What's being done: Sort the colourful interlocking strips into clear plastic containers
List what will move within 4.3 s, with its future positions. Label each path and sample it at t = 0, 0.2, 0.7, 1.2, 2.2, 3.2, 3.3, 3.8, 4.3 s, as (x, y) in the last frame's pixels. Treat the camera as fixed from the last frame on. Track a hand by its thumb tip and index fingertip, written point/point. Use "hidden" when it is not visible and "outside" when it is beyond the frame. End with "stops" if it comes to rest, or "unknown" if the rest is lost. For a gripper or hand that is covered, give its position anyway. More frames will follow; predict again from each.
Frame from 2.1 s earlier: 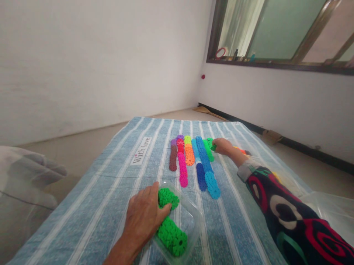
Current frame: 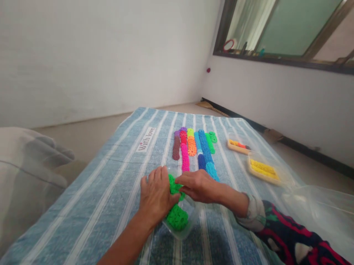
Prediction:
green interlocking pieces: (213, 139) (213, 139) (213, 138) (212, 137) (191, 181) (181, 197) (181, 198) (179, 194) (179, 193)
left hand: (175, 192)/(168, 170) (174, 191)/(167, 169) (172, 192)/(165, 171) (172, 193)/(165, 171) (175, 191)/(167, 169) (174, 191)/(169, 170) (175, 191)/(169, 171) (183, 197)/(172, 172) (181, 195)/(173, 172)
right hand: (183, 187)/(180, 186) (202, 154)/(198, 151) (214, 135)/(212, 133) (214, 142)/(210, 136) (194, 182)/(190, 181) (185, 194)/(177, 193) (184, 194)/(177, 193) (183, 196)/(178, 194) (179, 194)/(182, 194)

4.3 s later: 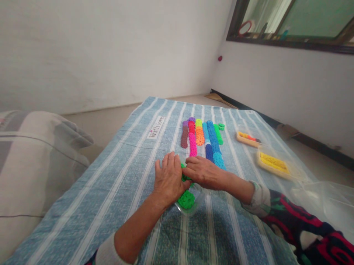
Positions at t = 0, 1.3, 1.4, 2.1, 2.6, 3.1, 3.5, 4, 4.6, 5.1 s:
left hand: (187, 179)/(180, 158) (178, 180)/(174, 160) (178, 179)/(175, 160) (178, 180)/(175, 160) (178, 180)/(175, 162) stops

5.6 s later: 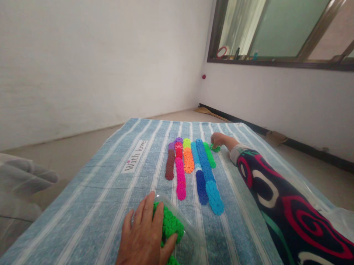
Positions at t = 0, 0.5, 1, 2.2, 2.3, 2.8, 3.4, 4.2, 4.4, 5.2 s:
clear plastic container of green pieces: (174, 236) (174, 236) (174, 236) (177, 245) (175, 245) (175, 248) (174, 249) outside stops
small bunch of green interlocking pieces: (216, 148) (217, 149) (179, 242) hidden hidden hidden hidden hidden hidden hidden
left hand: (166, 231)/(162, 207) (172, 230)/(165, 206) (174, 231)/(166, 208) (158, 228)/(165, 215) (156, 226)/(162, 211) (151, 222)/(159, 205) (148, 224)/(156, 205) (148, 228)/(152, 220) (149, 228)/(154, 216) (154, 216)/(160, 211)
right hand: (215, 149)/(213, 146) (215, 150)/(212, 148) (185, 251)/(181, 249) (202, 239)/(202, 244) (203, 239)/(202, 244) (204, 237)/(202, 242) (195, 237)/(191, 239) (161, 226)/(163, 209) (161, 227)/(161, 210) (165, 227)/(163, 215)

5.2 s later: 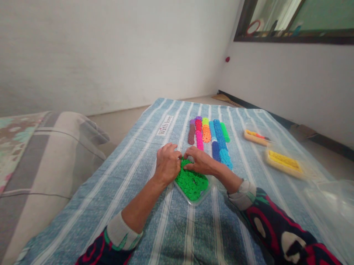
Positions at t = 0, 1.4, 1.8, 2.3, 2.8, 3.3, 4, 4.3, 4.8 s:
left hand: (178, 160)/(182, 159) (176, 160)/(180, 161) (179, 161)/(183, 163) (175, 161)/(179, 160) (178, 161)/(182, 161) (178, 163)/(182, 164) (180, 158)/(183, 160) (182, 155)/(182, 160) (178, 152)/(180, 155)
right hand: (185, 168)/(184, 161) (186, 170)/(185, 163) (186, 171)/(185, 164) (187, 172)/(186, 165) stops

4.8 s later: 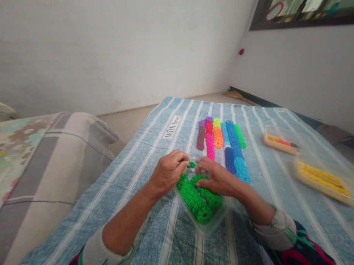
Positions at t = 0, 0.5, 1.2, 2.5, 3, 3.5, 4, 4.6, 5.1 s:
left hand: (187, 161)/(189, 165) (186, 168)/(194, 167) (192, 170)/(197, 173) (186, 162)/(189, 163) (186, 170)/(188, 167) (189, 170)/(194, 171) (189, 172)/(193, 170) (191, 172)/(194, 170) (191, 172)/(195, 173)

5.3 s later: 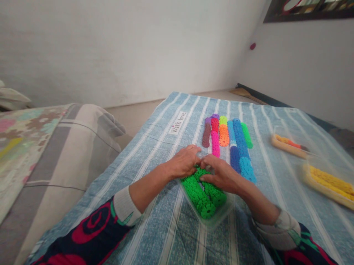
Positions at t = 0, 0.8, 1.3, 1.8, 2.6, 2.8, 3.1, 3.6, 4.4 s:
clear plastic container of green pieces: (205, 195) (205, 195) (205, 195) (205, 195) (204, 189) (204, 189) (204, 189) (203, 188) (199, 188)
left hand: (194, 169)/(200, 169) (194, 168)/(196, 167) (194, 162)/(196, 166) (188, 160)/(196, 157) (194, 165)/(189, 167) (194, 166)/(191, 167) (193, 166)/(191, 166) (194, 164)/(190, 167) (188, 161)/(183, 167)
right hand: (202, 178)/(203, 172) (202, 178)/(203, 171) (200, 174)/(200, 167) (197, 170)/(197, 163) (208, 176)/(203, 165) (219, 195)/(214, 182) (224, 192)/(218, 188) (217, 192)/(205, 185) (218, 192)/(210, 176)

